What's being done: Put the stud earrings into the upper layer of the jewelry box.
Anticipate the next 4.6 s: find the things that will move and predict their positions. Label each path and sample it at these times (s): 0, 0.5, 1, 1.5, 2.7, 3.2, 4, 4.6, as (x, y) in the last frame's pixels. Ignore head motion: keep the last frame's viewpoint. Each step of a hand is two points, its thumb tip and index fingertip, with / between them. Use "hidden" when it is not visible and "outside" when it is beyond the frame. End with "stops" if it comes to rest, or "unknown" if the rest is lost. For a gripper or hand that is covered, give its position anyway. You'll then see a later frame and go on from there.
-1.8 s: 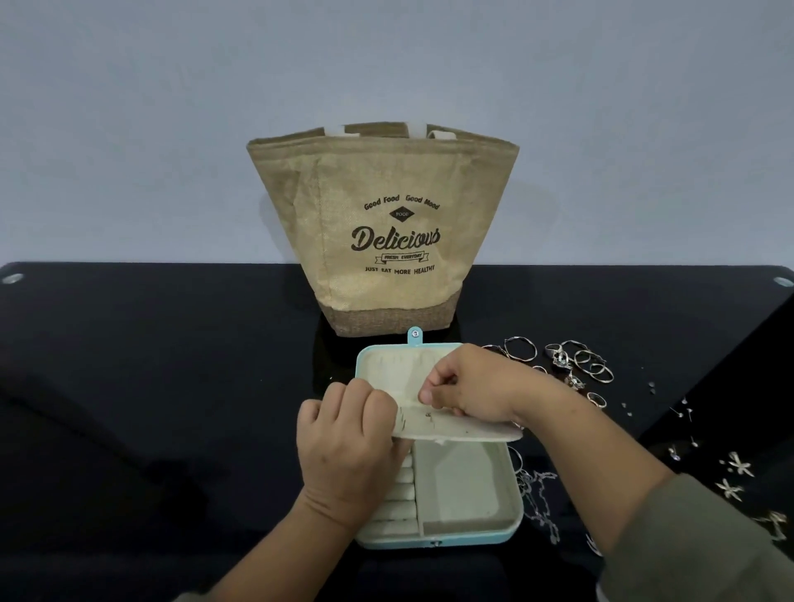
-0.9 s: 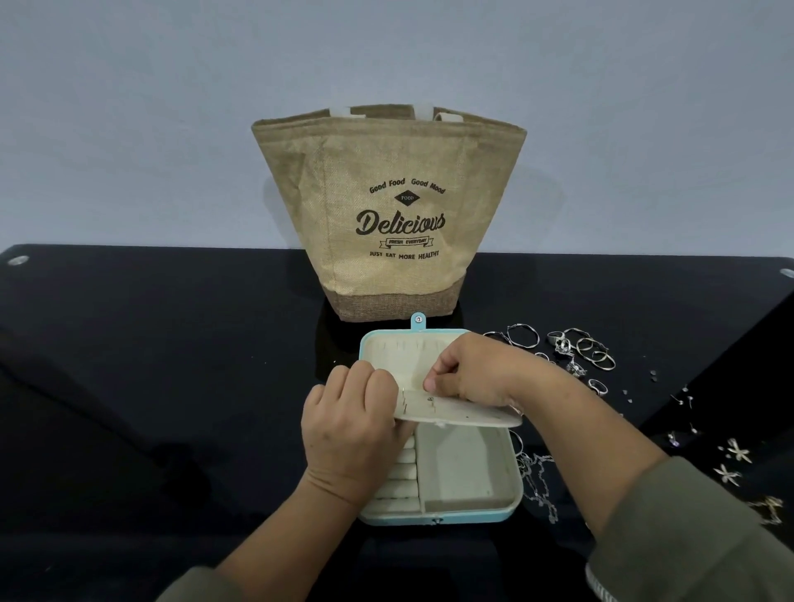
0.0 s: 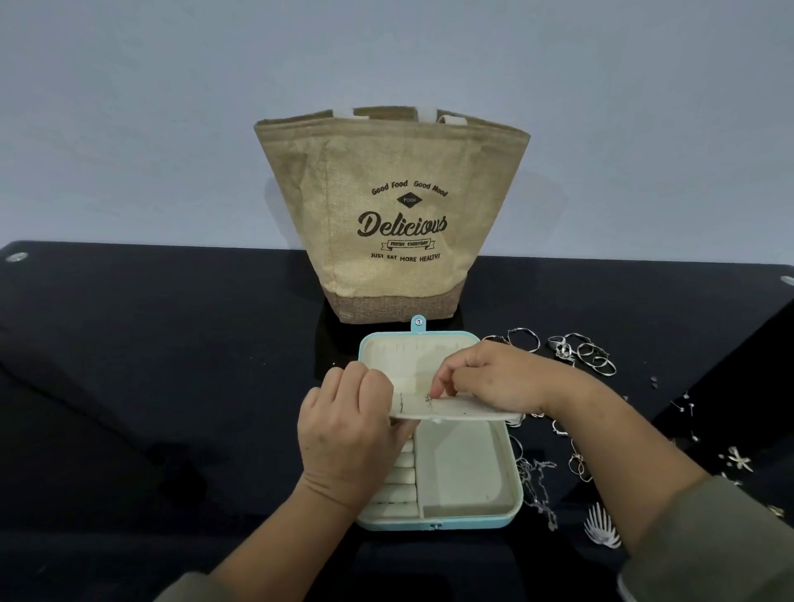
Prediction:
cream perforated earring panel of the jewelry box: (438, 405) (428, 357) (426, 355) (423, 364) stops
silver flower stud earring: (739, 459) (739, 459) (739, 459) (739, 459) (732, 456) (741, 414) (679, 404) (475, 368)
left hand: (433, 391)/(376, 406) (407, 385)/(391, 301) (412, 376)/(387, 292) (534, 398)/(553, 352) (709, 429)/(714, 408) (737, 409)/(744, 401) (681, 406)/(678, 394) (475, 370)/(479, 368)
right hand: (448, 375)/(428, 399) (470, 341)/(470, 330) (471, 339)/(472, 313) (553, 387)/(546, 381) (742, 443)/(743, 455) (750, 405)/(733, 415) (720, 440)/(718, 451) (513, 366)/(509, 373)

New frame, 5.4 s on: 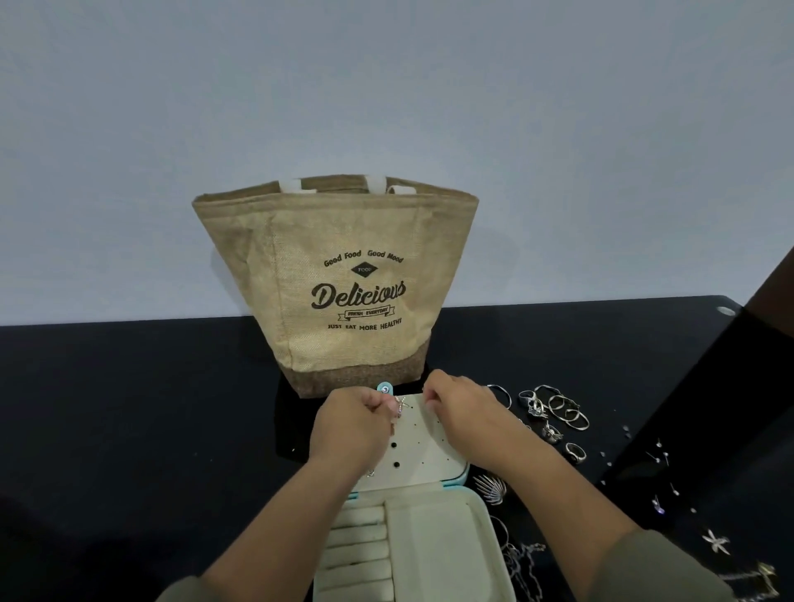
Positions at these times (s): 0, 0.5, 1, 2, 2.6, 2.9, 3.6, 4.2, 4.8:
cream perforated earring panel of the jewelry box: (396, 439) (400, 438) (401, 437) (409, 516) (405, 531) (403, 537) (400, 533) (400, 535) (398, 539)
silver flower stud earring: (401, 403) (419, 405) (421, 401) hidden hidden hidden hidden hidden hidden
left hand: (394, 398)/(401, 405) (409, 401)/(412, 406) (399, 395)/(384, 364) (435, 537)/(392, 544) (425, 544)/(390, 566) (423, 551)/(392, 566) (419, 548)/(394, 567) (420, 555)/(402, 564) (424, 562)/(405, 566)
right hand: (433, 392)/(427, 398) (441, 390)/(439, 399) (446, 388)/(442, 397) (482, 510)/(479, 522) (466, 529)/(454, 530) (480, 527)/(453, 529) (484, 527)/(448, 516) (473, 530)/(447, 521) (463, 524)/(450, 528)

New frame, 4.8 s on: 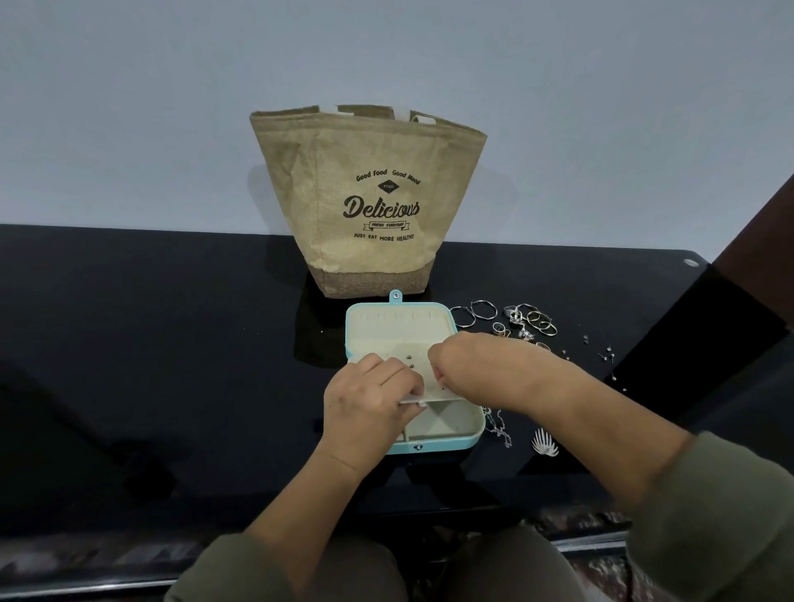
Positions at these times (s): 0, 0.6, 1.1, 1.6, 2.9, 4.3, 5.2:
left hand: (425, 385)/(411, 389) (425, 378)/(416, 387) (423, 380)/(414, 386) (426, 381)/(414, 385) (427, 386)/(428, 370) (431, 378)/(409, 369) (434, 384)/(406, 373)
right hand: (454, 366)/(444, 372) (456, 363)/(443, 371) (442, 370)/(429, 371) (439, 372)/(436, 376) (450, 345)/(449, 354) (446, 367)/(445, 371) (444, 371)/(443, 379)

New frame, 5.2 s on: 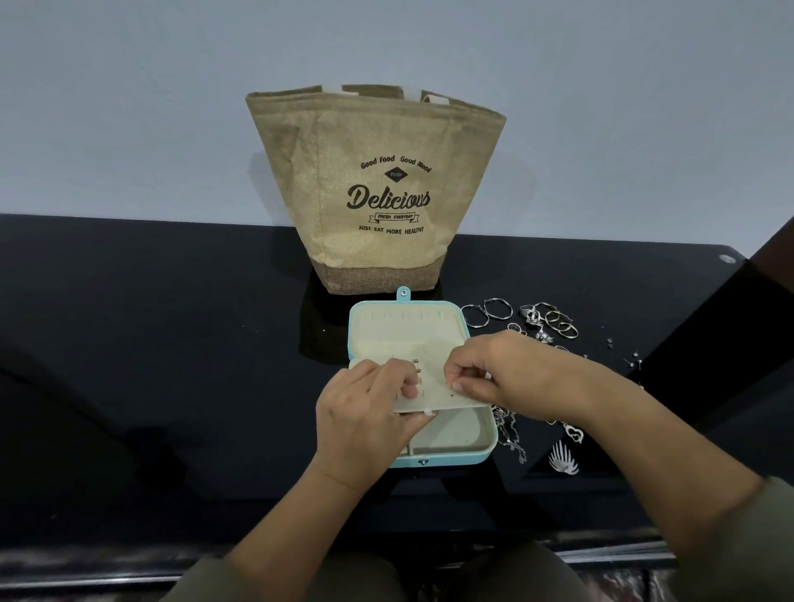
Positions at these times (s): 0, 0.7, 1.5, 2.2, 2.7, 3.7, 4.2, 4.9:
cream perforated earring panel of the jewelry box: (417, 381) (417, 381) (415, 381) (416, 382) (417, 355) (409, 330) stops
silver flower stud earring: (666, 421) (666, 421) (666, 421) (666, 421) (666, 421) (666, 421) (666, 421) (674, 400)
left hand: (441, 394)/(411, 382) (435, 391)/(409, 388) (434, 382)/(414, 383) (447, 368)/(438, 365) (437, 352)/(418, 343) (472, 315)/(467, 292) (653, 403)/(663, 382) (662, 412)/(676, 402)
right hand: (454, 380)/(452, 388) (454, 385)/(451, 389) (456, 375)/(440, 381) (464, 373)/(455, 366) (469, 352)/(466, 344) (494, 334)/(493, 327) (673, 403)/(655, 391) (682, 387)/(677, 400)

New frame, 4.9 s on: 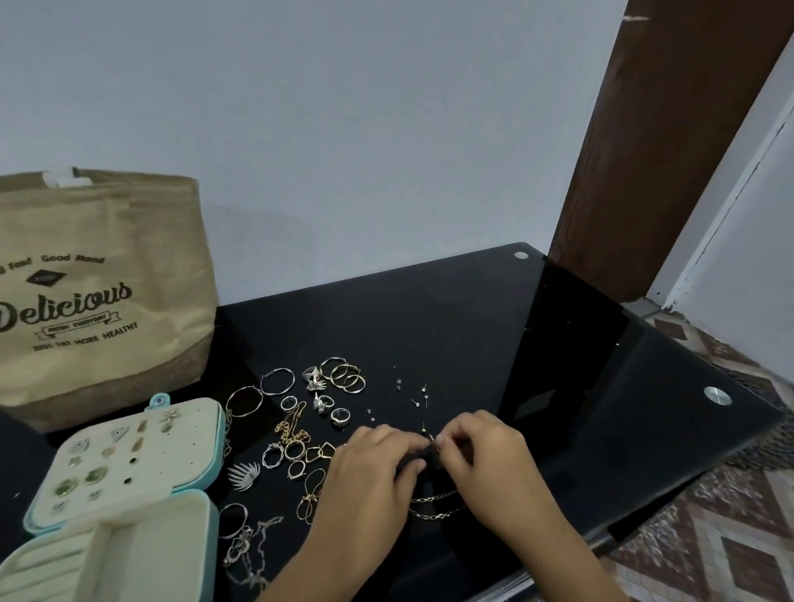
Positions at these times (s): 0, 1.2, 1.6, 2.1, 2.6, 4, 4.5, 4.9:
cream perforated earring panel of the jewelry box: (130, 457) (130, 457) (130, 457) (130, 457) (130, 457) (104, 453) (102, 450) (74, 461)
silver flower stud earring: (433, 446) (335, 389) (331, 398) (322, 398) (302, 401) (188, 399) (190, 397) (168, 409)
left hand: (425, 464)/(435, 448) (329, 388)/(333, 386) (325, 394)/(328, 390) (313, 395)/(315, 391) (289, 400)/(292, 399) (169, 383)/(166, 393) (169, 385)/(153, 361) (137, 407)/(122, 401)
right hand: (438, 428)/(438, 444) (368, 404)/(371, 407) (364, 400)/(370, 401) (366, 391)/(372, 401) (349, 397)/(354, 401) (171, 371)/(168, 386) (177, 378)/(166, 391) (164, 373)/(158, 384)

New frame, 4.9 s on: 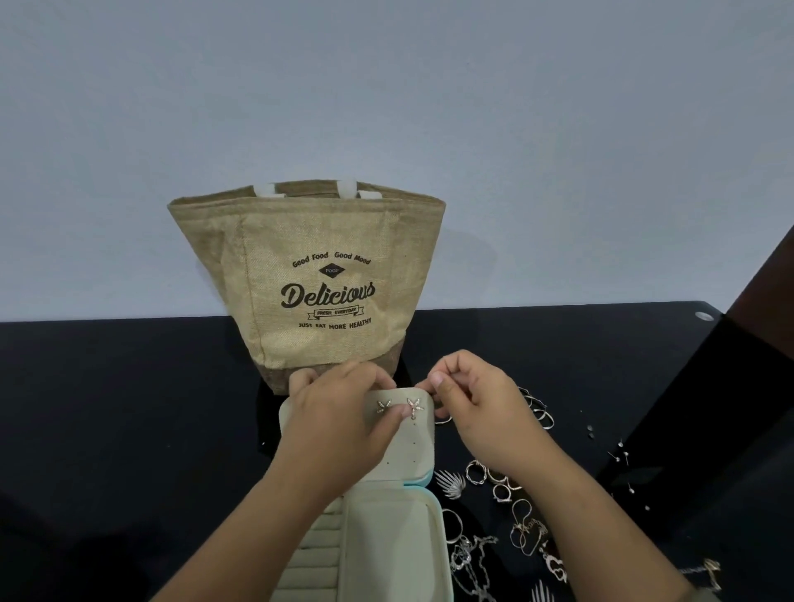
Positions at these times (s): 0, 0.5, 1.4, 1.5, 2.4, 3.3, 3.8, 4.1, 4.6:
cream perforated earring panel of the jewelry box: (359, 436) (359, 513) (355, 510) (355, 512) (358, 507) (364, 449) stops
left hand: (410, 401)/(393, 392) (407, 518)/(381, 542) (410, 515)/(380, 534) (409, 516)/(380, 535) (416, 513)/(405, 506) (359, 408)/(358, 372) (575, 467)/(578, 421) (612, 492)/(623, 467) (615, 474)/(619, 467)
right hand: (431, 375)/(427, 385) (437, 494)/(436, 509) (420, 512)/(422, 520) (423, 507)/(422, 511) (435, 507)/(425, 499) (428, 415)/(424, 394) (615, 479)/(597, 462) (681, 513)/(654, 490) (664, 517)/(657, 499)

